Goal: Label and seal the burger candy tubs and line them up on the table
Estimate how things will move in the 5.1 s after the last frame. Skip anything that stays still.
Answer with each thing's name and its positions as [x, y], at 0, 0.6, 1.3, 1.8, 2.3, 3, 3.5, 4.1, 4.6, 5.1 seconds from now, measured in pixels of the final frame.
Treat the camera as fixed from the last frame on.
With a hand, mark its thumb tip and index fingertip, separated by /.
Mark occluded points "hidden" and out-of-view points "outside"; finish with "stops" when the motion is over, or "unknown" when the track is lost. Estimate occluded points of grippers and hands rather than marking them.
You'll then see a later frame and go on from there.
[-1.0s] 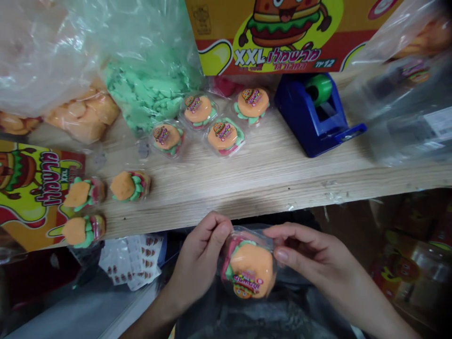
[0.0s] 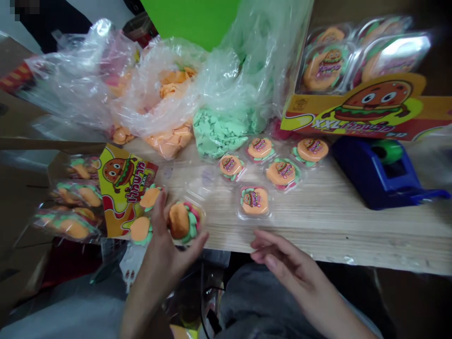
burger candy in clear tub: [184, 221] [294, 256] [305, 280] [316, 254] [333, 249] [341, 251] [325, 243] [355, 263] [335, 288] [302, 313]
left hand: [207, 230]/[167, 191] [309, 317]/[267, 232] [291, 219]/[308, 196] [289, 273]/[325, 278] [307, 302]/[331, 260] [289, 279]/[297, 250] [274, 235]/[257, 209] [293, 252]/[296, 243] [284, 260]/[290, 261] [280, 281]/[289, 293]
right hand: [269, 255]/[256, 232] [320, 237]/[299, 221] [313, 245]/[283, 248] [334, 220]/[296, 215] [341, 226]/[324, 207] [366, 230]/[343, 208] [354, 240]/[344, 211] [379, 263]/[366, 243] [360, 282]/[348, 277] [319, 321]/[306, 304]

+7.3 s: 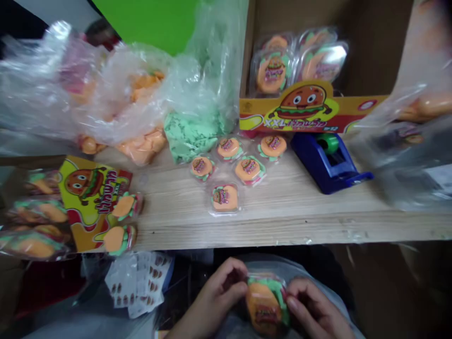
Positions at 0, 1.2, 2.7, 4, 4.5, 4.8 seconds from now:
burger candy in clear tub: [266, 303] [226, 270] [183, 196] stops
burger candy in clear tub: [128, 206] [128, 206] [133, 200] [238, 242] stops
left hand: [249, 279]/[250, 278] [183, 229]/[186, 218] [148, 201]/[130, 187] outside/[188, 298] [227, 287]/[232, 279] [220, 267]/[225, 269]
right hand: [287, 296]/[288, 304] [236, 263]/[237, 264] [192, 239]/[195, 235] [269, 206]/[236, 197] [282, 199]/[235, 207] [279, 198]/[237, 210]

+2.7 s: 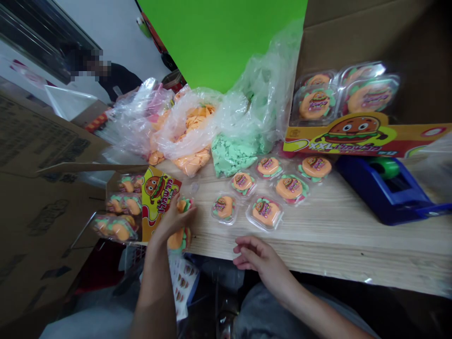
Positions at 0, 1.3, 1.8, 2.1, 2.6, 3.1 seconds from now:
burger candy in clear tub: [184, 204] [291, 254] [291, 255] [289, 255] [291, 254] [291, 252]
left hand: [195, 207]/[182, 194] outside/[266, 282] [280, 297]/[284, 291] [268, 278]/[284, 273] [266, 269]/[275, 253] [251, 245]/[254, 220]
right hand: [238, 246]/[237, 243] [321, 224]/[287, 211] [334, 219]/[286, 220] [330, 218]/[288, 223] [337, 224]/[285, 222] [317, 229]/[284, 223]

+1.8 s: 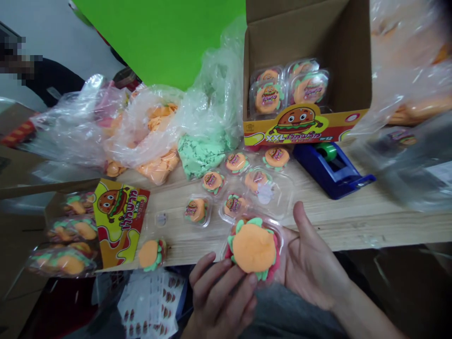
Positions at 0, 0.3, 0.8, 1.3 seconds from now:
left hand: [246, 293]/[250, 286] [237, 275]/[243, 270] [235, 268]/[237, 250] [215, 248]/[216, 221]
right hand: [289, 205]/[247, 215] [286, 205]/[249, 217] [289, 210]/[246, 217] [275, 217]/[248, 218]

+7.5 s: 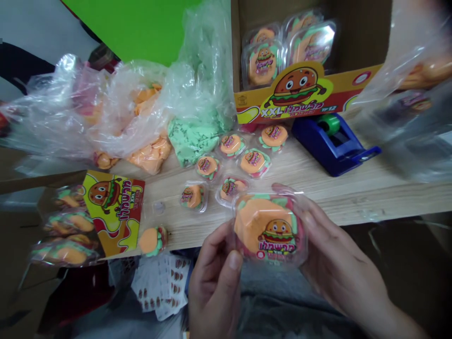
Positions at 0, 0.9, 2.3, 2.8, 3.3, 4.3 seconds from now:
burger candy in clear tub: [268, 229] [285, 233] [263, 225] [263, 228] [264, 222] [258, 233]
left hand: [232, 251]/[227, 228] [241, 302]/[223, 228] [245, 242]/[247, 231] [234, 242]/[224, 231] [235, 271]/[219, 228] [241, 253]/[232, 254]
right hand: [302, 213]/[286, 192] [317, 207]/[290, 190] [297, 208]/[281, 187] [298, 211]/[278, 190] [303, 206]/[290, 183] [293, 216]/[278, 197]

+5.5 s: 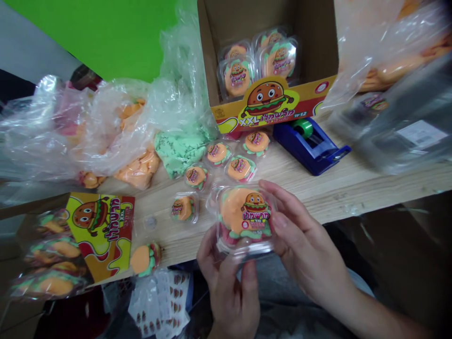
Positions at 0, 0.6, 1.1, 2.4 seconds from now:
burger candy in clear tub: [245, 220] [250, 225] [246, 235] [268, 271]
left hand: [243, 261]/[245, 245] [219, 259]/[203, 240] [211, 257]/[211, 241] [244, 267]/[252, 262]
right hand: [274, 213]/[265, 187] [272, 233]/[274, 197] [267, 255]/[270, 222] [293, 267]/[282, 261]

